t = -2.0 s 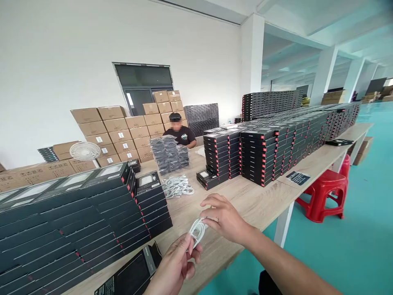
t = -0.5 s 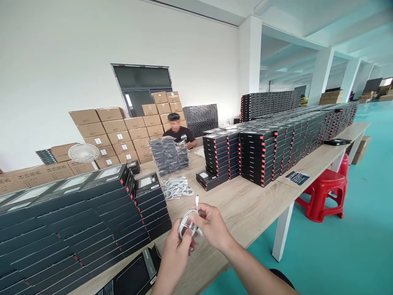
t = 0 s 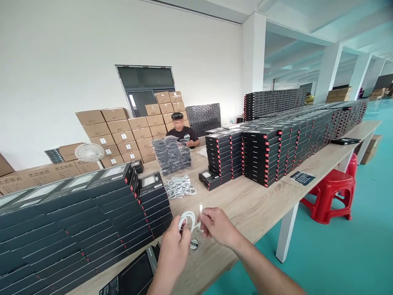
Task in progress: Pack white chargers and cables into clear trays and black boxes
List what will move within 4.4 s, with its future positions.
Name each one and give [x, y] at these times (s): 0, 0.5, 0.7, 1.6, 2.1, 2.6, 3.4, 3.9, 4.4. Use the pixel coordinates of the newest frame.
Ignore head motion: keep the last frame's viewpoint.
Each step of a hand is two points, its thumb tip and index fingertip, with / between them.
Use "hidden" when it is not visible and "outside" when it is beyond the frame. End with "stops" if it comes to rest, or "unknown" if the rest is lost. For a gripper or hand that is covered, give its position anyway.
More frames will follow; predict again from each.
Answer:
coiled white cable: [189, 222] [192, 232] [194, 234] [222, 218] [211, 221] [200, 230] [201, 235] [200, 238] [199, 240]
clear tray with white charger: [195, 239] hidden hidden [200, 232] [201, 219] [190, 223] [193, 225] [193, 228] [189, 225]
left hand: [190, 222]/[188, 232] [196, 226]/[196, 233] [197, 229]/[197, 234] [192, 238]/[194, 221] [199, 224]/[196, 219] [195, 227]/[190, 226] [201, 237]/[194, 225] [199, 234]/[194, 222] [197, 230]/[187, 209]
right hand: [197, 216]/[201, 227] [196, 222]/[188, 214] [191, 222]/[187, 224] [219, 198]/[219, 200] [219, 206]/[212, 208] [207, 221]/[200, 211] [200, 229]/[197, 225] [204, 226]/[198, 220] [206, 218]/[200, 215]

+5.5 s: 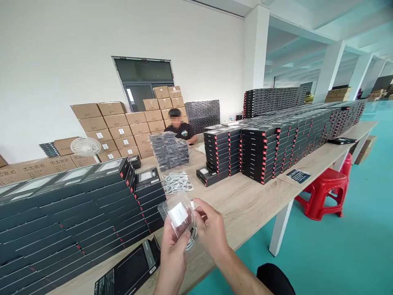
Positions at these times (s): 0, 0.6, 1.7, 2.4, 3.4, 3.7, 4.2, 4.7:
coiled white cable: [191, 236] [188, 245] [183, 247] [182, 241] [181, 226] [176, 226] [181, 233] hidden
clear tray with white charger: [181, 222] [181, 229] [178, 230] [179, 227] [190, 221] [187, 218] [188, 219] [173, 208]
black charger box: [129, 271] [129, 271] [129, 271] [129, 271] [141, 270] [154, 250] [175, 238] [180, 229]
left hand: [190, 228]/[179, 207] [186, 235]/[180, 209] [182, 236]/[175, 212] [182, 236]/[180, 208] [157, 274]/[164, 236] [168, 254]/[165, 218] [180, 249]/[175, 211] [186, 225]/[156, 210]
right hand: [196, 213]/[190, 203] [195, 218]/[185, 215] [196, 228]/[183, 212] [195, 223]/[189, 204] [205, 216]/[210, 208] [202, 215]/[207, 204] [207, 209]/[200, 204] [186, 203]/[180, 200]

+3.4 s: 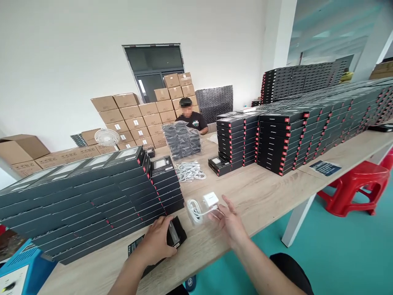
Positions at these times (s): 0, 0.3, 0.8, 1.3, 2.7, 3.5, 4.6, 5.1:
clear tray with white charger: [203, 206] [200, 203] [202, 204] [186, 193] [192, 219] [192, 222] hidden hidden
black charger box: [160, 244] [170, 229] [189, 220] [192, 213] [191, 218] [191, 221] [157, 162] [158, 159]
left hand: [173, 249]/[179, 218] [183, 234]/[179, 202] [194, 230]/[188, 197] [199, 210]/[171, 194] [178, 209]/[184, 208] [181, 216]/[185, 209] [184, 233]/[188, 226] unknown
right hand: [218, 203]/[223, 195] [215, 202]/[220, 192] [221, 196]/[213, 191] [199, 190]/[193, 186] [196, 205]/[193, 205] [201, 212]/[195, 209] [167, 179]/[160, 160] [194, 169]/[195, 167]

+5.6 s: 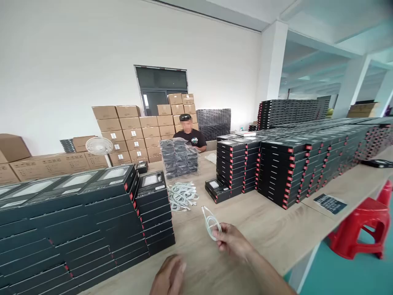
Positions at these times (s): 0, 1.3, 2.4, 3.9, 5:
coiled white cable: [212, 225] [208, 271] [194, 263] [199, 278] [223, 195]
right hand: [207, 230]/[212, 233] [217, 243]/[214, 243] [196, 251]/[197, 258] [207, 253]/[196, 251] [219, 191]/[220, 201]

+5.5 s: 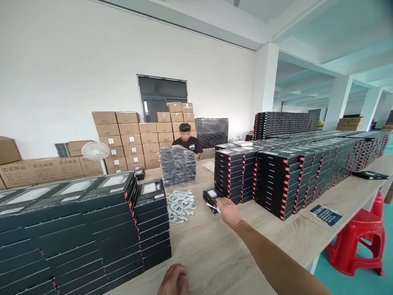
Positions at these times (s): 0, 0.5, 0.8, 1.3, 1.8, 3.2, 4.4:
coiled white cable: [214, 207] [208, 237] [233, 276] [246, 267] [246, 267] [246, 267] [220, 274]
black charger box: [213, 197] [206, 221] outside outside outside outside outside
clear tray with white charger: hidden hidden [194, 278] hidden hidden [199, 273] [214, 277]
right hand: [221, 209]/[216, 206] [212, 237]/[206, 233] [221, 277]/[219, 272] [197, 282]/[194, 275] outside/[190, 288] [209, 249]/[212, 258] [223, 253]/[219, 260]

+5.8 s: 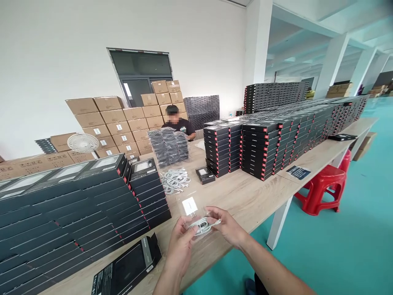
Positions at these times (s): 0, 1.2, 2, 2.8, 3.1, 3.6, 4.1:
coiled white cable: [202, 226] [196, 233] [193, 234] [192, 237] [193, 236] [195, 238] [194, 245]
clear tray with white charger: [195, 216] [187, 219] [183, 218] [183, 220] [182, 221] [186, 223] [187, 228]
left hand: [199, 224]/[193, 222] [190, 222]/[185, 203] [191, 223]/[181, 203] [192, 226]/[178, 202] [189, 223]/[179, 202] [195, 226]/[184, 203] [192, 232]/[184, 207]
right hand: [206, 219]/[202, 210] [203, 212]/[201, 199] [195, 212]/[192, 213] [192, 216]/[198, 219] [197, 211]/[195, 214] [198, 205]/[190, 199] [198, 214]/[191, 211]

